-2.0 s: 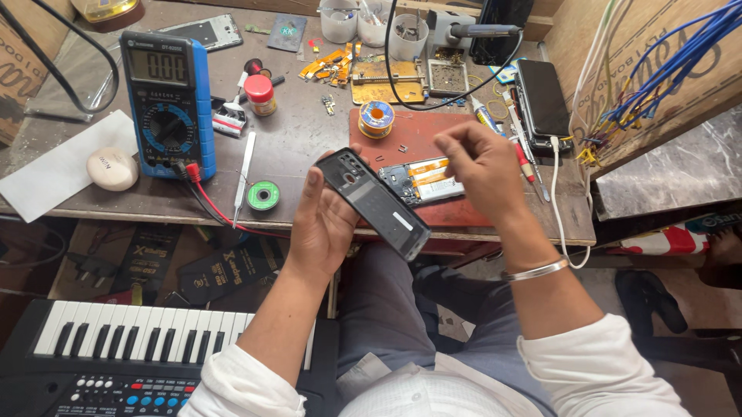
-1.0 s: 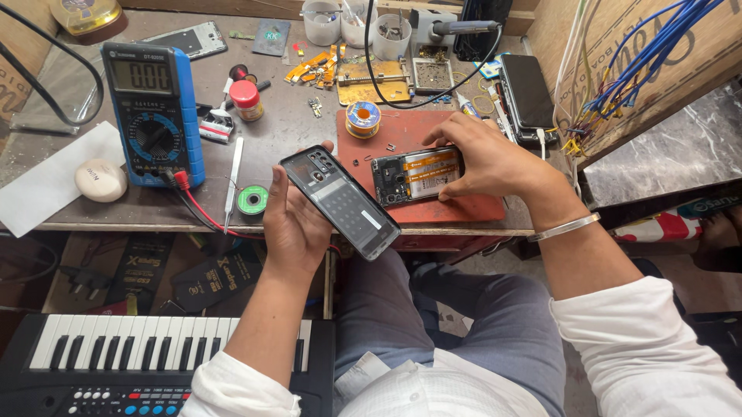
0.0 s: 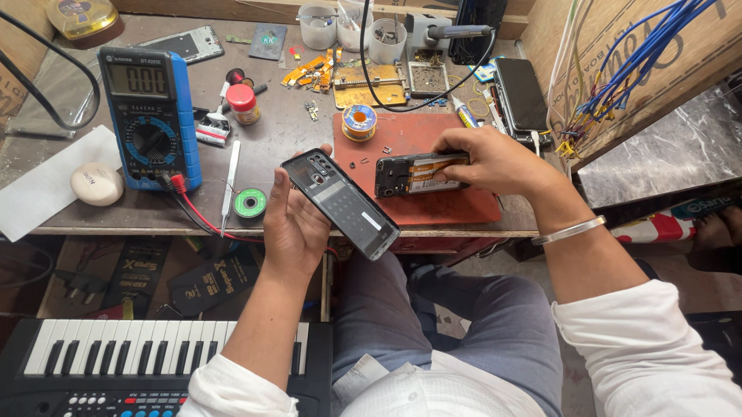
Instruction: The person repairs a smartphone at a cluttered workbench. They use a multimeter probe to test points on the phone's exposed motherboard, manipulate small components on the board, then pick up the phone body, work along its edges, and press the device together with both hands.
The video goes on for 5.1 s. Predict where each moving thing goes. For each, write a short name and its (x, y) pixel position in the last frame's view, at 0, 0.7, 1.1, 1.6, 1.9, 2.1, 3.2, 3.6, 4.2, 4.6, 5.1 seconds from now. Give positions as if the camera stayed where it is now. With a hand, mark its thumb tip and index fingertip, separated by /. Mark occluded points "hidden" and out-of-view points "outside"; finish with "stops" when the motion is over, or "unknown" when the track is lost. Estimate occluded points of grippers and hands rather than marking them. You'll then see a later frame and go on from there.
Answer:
black phone back cover: (341, 204) (353, 211) (353, 214) (356, 212) (356, 212) (358, 209) (351, 200) (349, 200) (350, 209) (339, 206) (338, 207)
phone body with exposed battery and board: (422, 174) (394, 183) (382, 189) (376, 189) (372, 191) (369, 192) (357, 195) (358, 195) (392, 178) (435, 178) (422, 189)
left hand: (276, 171)/(303, 153) (300, 170)/(316, 164) (302, 172)/(316, 165) (309, 171)/(317, 163) (313, 171)/(318, 164) (315, 172)/(317, 164) (319, 175)/(318, 167) (313, 175)/(317, 165) (294, 172)/(317, 162) (275, 172)/(310, 155) (274, 167)/(324, 150)
right hand: (441, 178)/(438, 157) (408, 189)/(413, 168) (394, 198)/(403, 178) (388, 202)/(397, 181) (384, 204)/(392, 183) (382, 206)/(389, 185) (364, 216)/(357, 182) (367, 211)/(360, 180) (416, 167)/(399, 159) (449, 158)/(434, 152) (421, 169)/(412, 162)

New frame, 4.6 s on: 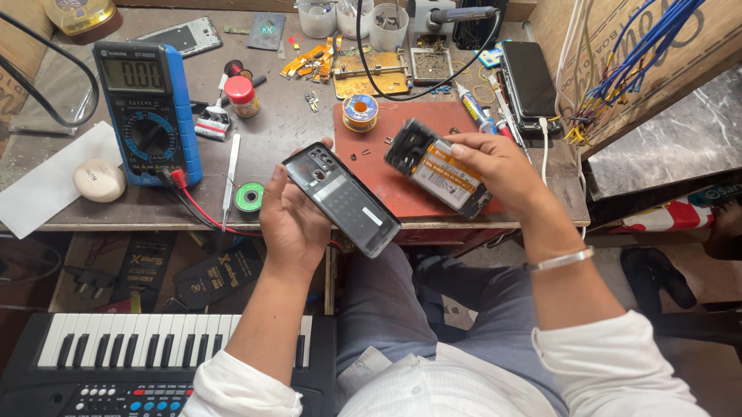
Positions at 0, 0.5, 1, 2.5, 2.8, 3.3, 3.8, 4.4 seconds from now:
phone body with exposed battery and board: (439, 169) (426, 181) stops
left hand: (277, 165)/(312, 148) (276, 160)/(326, 142) (278, 162)/(320, 142) (267, 162)/(322, 144) (268, 162)/(316, 145) (269, 162)/(319, 146) (268, 163)/(310, 144) (269, 162)/(310, 144)
right hand: (454, 149)/(439, 143) (426, 161)/(416, 154) (360, 181)/(354, 161) (387, 171)/(403, 145) (387, 173)/(398, 150) (402, 157)/(406, 146) (378, 173)/(373, 154) (384, 170)/(392, 151)

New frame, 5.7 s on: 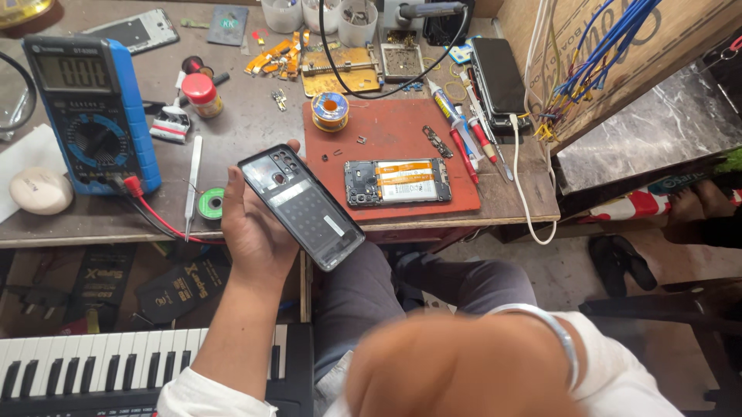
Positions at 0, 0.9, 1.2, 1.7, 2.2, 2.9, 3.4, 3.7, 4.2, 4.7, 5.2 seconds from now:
red precision screwdriver: (464, 156) (455, 153) (439, 136) (386, 130) (384, 131) (384, 131) (370, 129) (349, 150) (354, 154) (370, 139) (359, 159)

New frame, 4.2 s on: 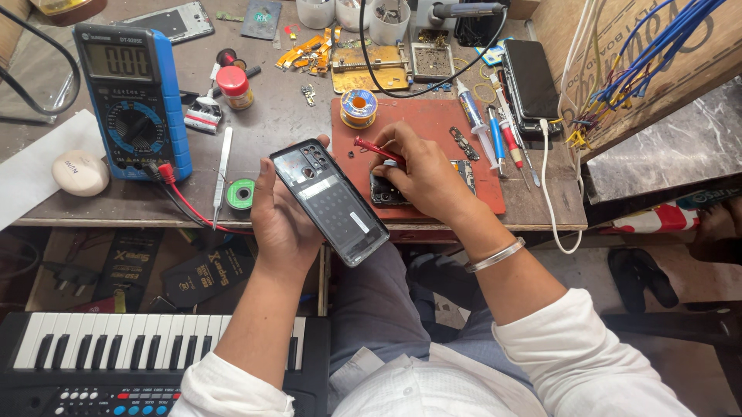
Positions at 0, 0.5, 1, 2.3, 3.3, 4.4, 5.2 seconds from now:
red precision screwdriver: (380, 152) (396, 137) (385, 157) (408, 126) (393, 130) (389, 134) (386, 146)
right hand: (379, 168)/(382, 144) (393, 149)/(395, 133) (386, 168)/(381, 148) (398, 141)/(431, 86) (381, 148)/(401, 98) (387, 128)/(398, 109) (378, 128)/(390, 112)

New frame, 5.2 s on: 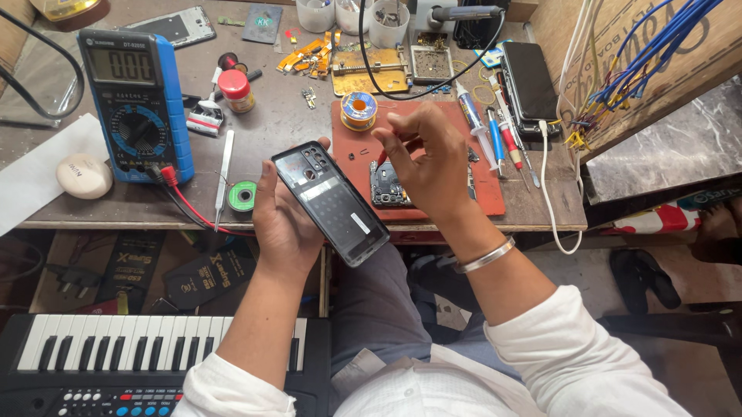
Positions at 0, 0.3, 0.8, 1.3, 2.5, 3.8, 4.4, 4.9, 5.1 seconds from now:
black phone back cover: (330, 204) (331, 204) (331, 203) (329, 203) (329, 204) (333, 203) (345, 202) stops
phone body with exposed battery and board: (422, 185) (422, 185) (422, 185) (422, 185) (422, 185) (428, 182) (400, 164) (374, 172) (372, 174)
red precision screwdriver: (386, 148) (385, 150) (385, 147) (391, 130) (481, 151) stops
left hand: (262, 160)/(311, 143) (262, 159)/(309, 144) (262, 160)/(307, 144) (262, 160)/(309, 143) (262, 160)/(315, 143) (267, 158)/(314, 142) (283, 161)/(309, 146) stops
right hand: (379, 131)/(390, 114) (379, 135)/(390, 120) (383, 133)/(396, 120) (384, 150)/(405, 95) (454, 169)/(462, 150) (444, 189)/(443, 170) (415, 180)/(427, 159) (386, 189)/(398, 171) (382, 189)/(395, 170)

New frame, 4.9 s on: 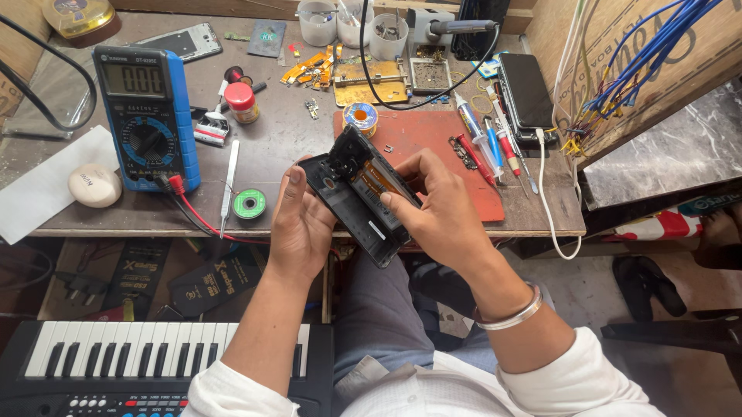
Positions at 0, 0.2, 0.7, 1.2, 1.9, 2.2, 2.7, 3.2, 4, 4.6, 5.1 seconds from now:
black phone back cover: (351, 212) (352, 211) (346, 207) (343, 197) (338, 200) (341, 209) (355, 216) (363, 220) (377, 206) (403, 179) (415, 179)
phone body with exposed battery and board: (376, 180) (374, 182) (364, 193) (351, 193) (338, 197) (341, 207) (355, 217) (363, 222) (377, 208) (403, 180) (414, 181)
left hand: (293, 171)/(314, 155) (293, 171)/(313, 157) (301, 171)/(312, 158) (305, 173)/(313, 160) (308, 177)/(322, 165) (315, 181)/(321, 168) (343, 194)/(349, 175) (357, 206)/(363, 190) (352, 200)/(335, 177) (393, 174)/(389, 165) (407, 170)/(405, 160)
right hand: (388, 196)/(399, 179) (384, 196)/(396, 178) (369, 205)/(366, 172) (355, 212)/(350, 171) (336, 252)/(342, 183) (366, 217)/(355, 192) (378, 194)/(375, 162) (381, 203)/(378, 183) (396, 215)/(393, 191) (421, 180)/(419, 164) (425, 177)/(428, 159)

